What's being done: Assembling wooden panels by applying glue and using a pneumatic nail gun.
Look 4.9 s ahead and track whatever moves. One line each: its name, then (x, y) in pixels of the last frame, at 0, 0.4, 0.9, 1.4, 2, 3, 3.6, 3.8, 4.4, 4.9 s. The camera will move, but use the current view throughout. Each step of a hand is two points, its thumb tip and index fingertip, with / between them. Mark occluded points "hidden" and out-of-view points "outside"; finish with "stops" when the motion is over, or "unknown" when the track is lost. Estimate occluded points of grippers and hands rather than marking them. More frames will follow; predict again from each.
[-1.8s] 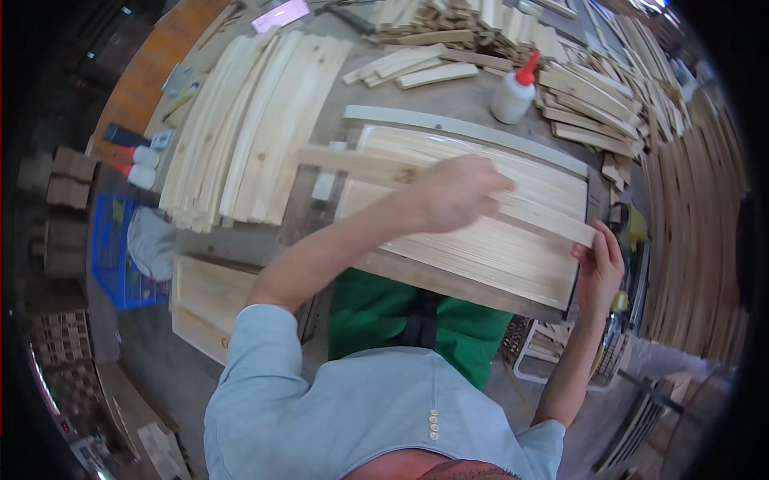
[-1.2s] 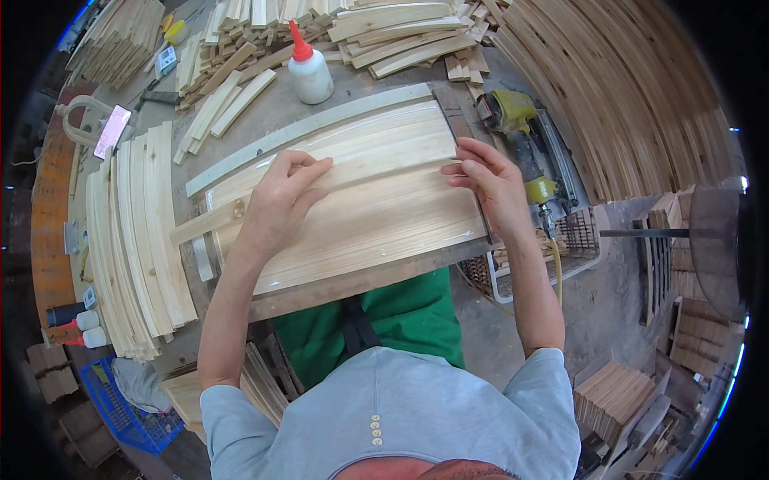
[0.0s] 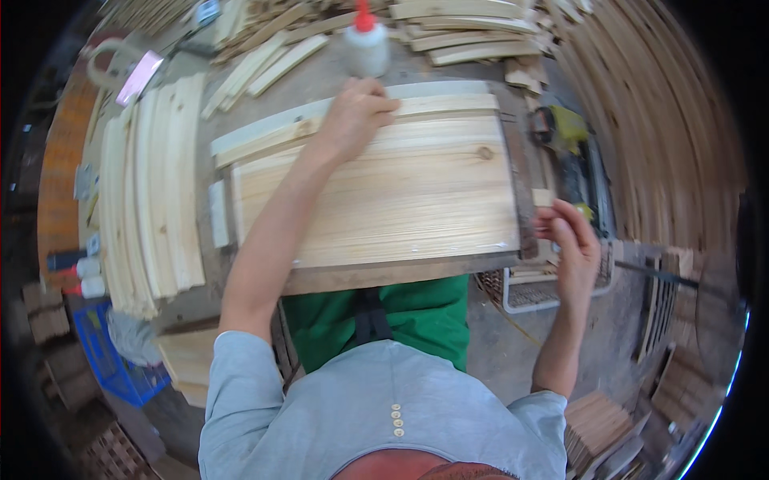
long wooden strip with knot: (351, 118) (348, 118) (356, 116) (354, 122) (350, 119) (329, 121) (357, 116) (351, 115) (354, 116) (360, 114)
green pneumatic nail gun: (570, 156) (567, 149) (594, 128) (548, 115) (537, 118) (253, 138) (349, 108) (361, 110) (453, 112) (560, 177)
left hand: (390, 116)/(395, 105) (394, 118)/(400, 107) (390, 117)/(398, 103) (390, 118)/(398, 105) (358, 120)/(366, 101) (231, 157)/(233, 146) (232, 159)/(232, 146) (230, 159)/(231, 146) (226, 161)/(227, 147) (258, 108)/(257, 97)
right hand: (559, 220)/(554, 202) (555, 162)/(580, 143) (595, 126)/(598, 136) (540, 111)/(548, 121) (536, 123)/(538, 128) (233, 149)/(260, 144) (342, 117)/(363, 114) (360, 118)/(382, 120) (451, 110)/(462, 110) (562, 170)/(565, 172)

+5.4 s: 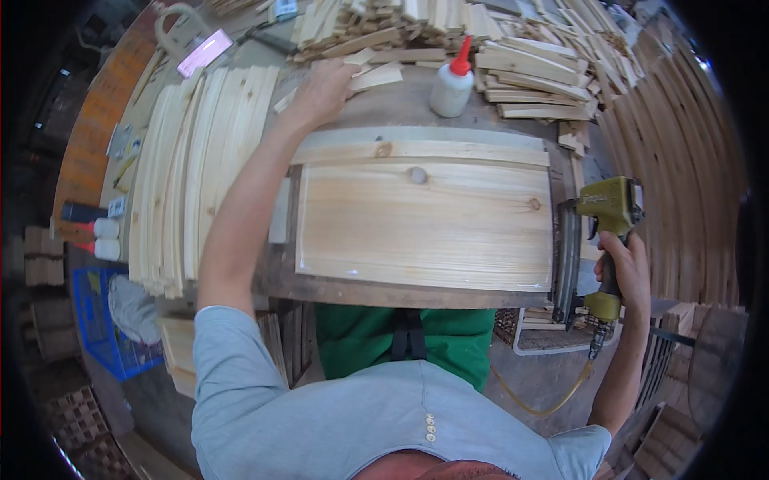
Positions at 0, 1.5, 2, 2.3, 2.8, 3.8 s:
short wooden strip: (318, 79) (301, 210) stops
short wooden strip: hidden (537, 68) (536, 84) (505, 190) (541, 224) (548, 225)
left hand: (347, 89)/(354, 78) (526, 77)/(530, 71) (528, 92)/(527, 78) (509, 176)/(504, 158) (531, 214)/(537, 200) (537, 278)/(546, 230)

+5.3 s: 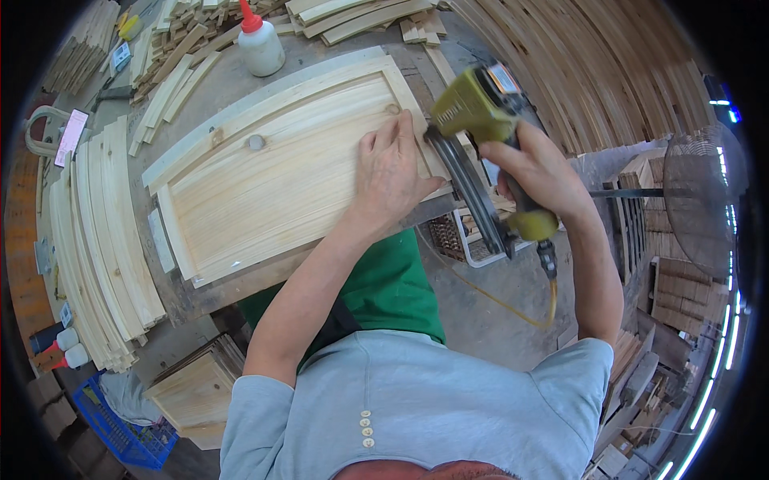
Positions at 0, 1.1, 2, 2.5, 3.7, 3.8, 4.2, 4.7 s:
green pneumatic nail gun: (484, 138) (518, 190) (507, 167) (508, 174) (522, 168) (515, 154) (502, 146) (505, 147)
long plain wooden strip: hidden (138, 212) (315, 248) (324, 231) (324, 229) (325, 230) (311, 236) (311, 236)
left hand: (439, 183)/(405, 111) (131, 200)/(127, 195) (305, 267)/(317, 240) (319, 249)/(328, 224) (308, 251)/(308, 217) (299, 254)/(292, 212) (305, 260)/(284, 208) unknown
right hand: (484, 148)/(489, 147) (523, 188)/(523, 183) (514, 169)/(514, 178) (512, 182)/(514, 182) (531, 175)/(534, 185) (524, 150)/(524, 163) (521, 127)/(515, 149) (519, 130)/(518, 154)

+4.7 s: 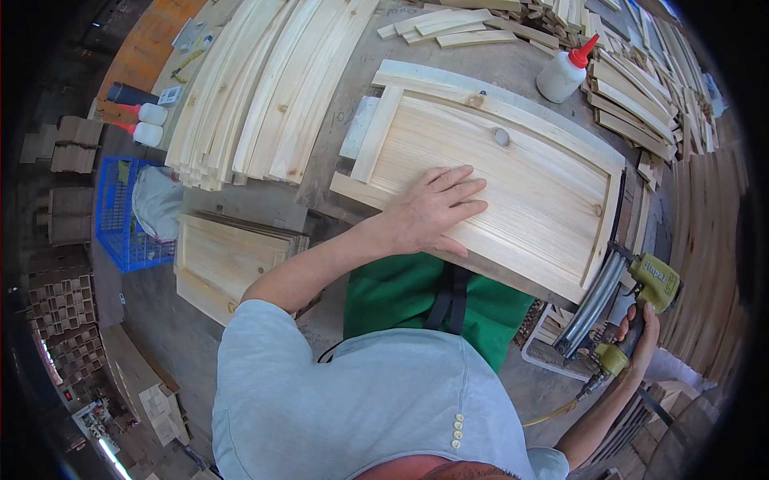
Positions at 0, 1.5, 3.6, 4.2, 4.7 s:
green pneumatic nail gun: (634, 302) (419, 76) (571, 309) (576, 311) (667, 255)
right hand: (651, 300)/(637, 314) (424, 80)/(443, 90) (562, 327)/(566, 326) (556, 338)/(568, 322) (659, 263)/(673, 259)

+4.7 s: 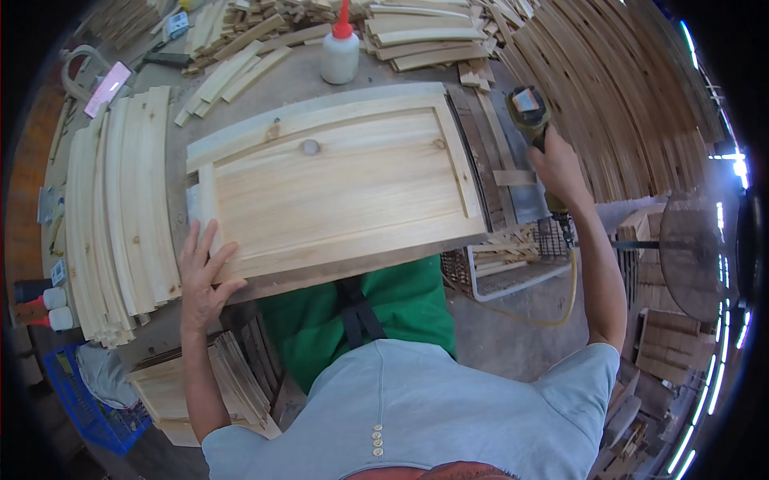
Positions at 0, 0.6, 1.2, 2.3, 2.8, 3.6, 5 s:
long wooden strip with knot: (312, 119) (312, 119) (323, 120) (159, 367) (165, 362) (168, 366) hidden
wooden panel with dark knots: (333, 186) (333, 186) (343, 191) (195, 396) (192, 391) (192, 402) hidden
green pneumatic nail gun: (535, 132) (514, 152) stops
short wooden strip: (209, 206) (209, 206) (209, 223) (139, 409) (144, 402) (141, 412) hidden
short wooden strip: (459, 158) (459, 158) (484, 162) (243, 394) (243, 379) (235, 385) hidden
long plain wooden strip: (354, 245) (354, 245) (351, 247) (211, 435) (216, 419) (206, 443) hidden
left hand: (247, 285)/(231, 246) (241, 286)/(230, 259) (370, 251)/(373, 230) (209, 425)/(210, 426) (208, 411)/(211, 419) (267, 416)/(237, 421) (488, 142)/(503, 109)
right hand: (533, 144)/(545, 131) (455, 178)/(463, 168) (484, 182)/(494, 155) (219, 347)/(206, 337) (215, 342)/(205, 334) (226, 350)/(217, 340) (706, 113)/(705, 99)

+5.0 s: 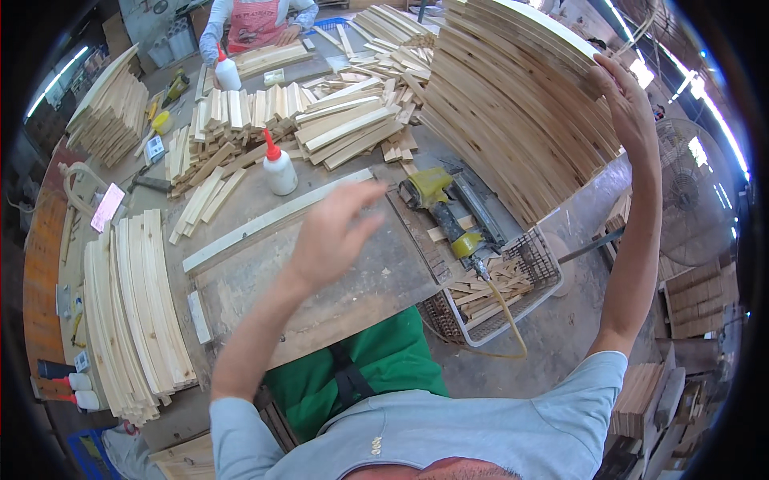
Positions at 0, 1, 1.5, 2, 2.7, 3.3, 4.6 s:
wooden panel with small central knot: (541, 22) (342, 21) (305, 299) (319, 274) stops
white glue bottle with red nozzle: (279, 170) (279, 170) (279, 170) (279, 170) (279, 170) (280, 167) (221, 216)
left hand: (379, 218)/(384, 187) (179, 52)/(193, 49) (186, 331)/(184, 313) (224, 327)/(211, 307) (242, 361)/(227, 341) (298, 171)/(272, 155) (244, 358)/(229, 343)
right hand: (591, 68)/(591, 53) (396, 130)/(436, 56) (376, 307)/(362, 310) (392, 282)/(375, 289) (380, 311)/(371, 321) (369, 321)/(360, 318) (223, 218)/(231, 194)

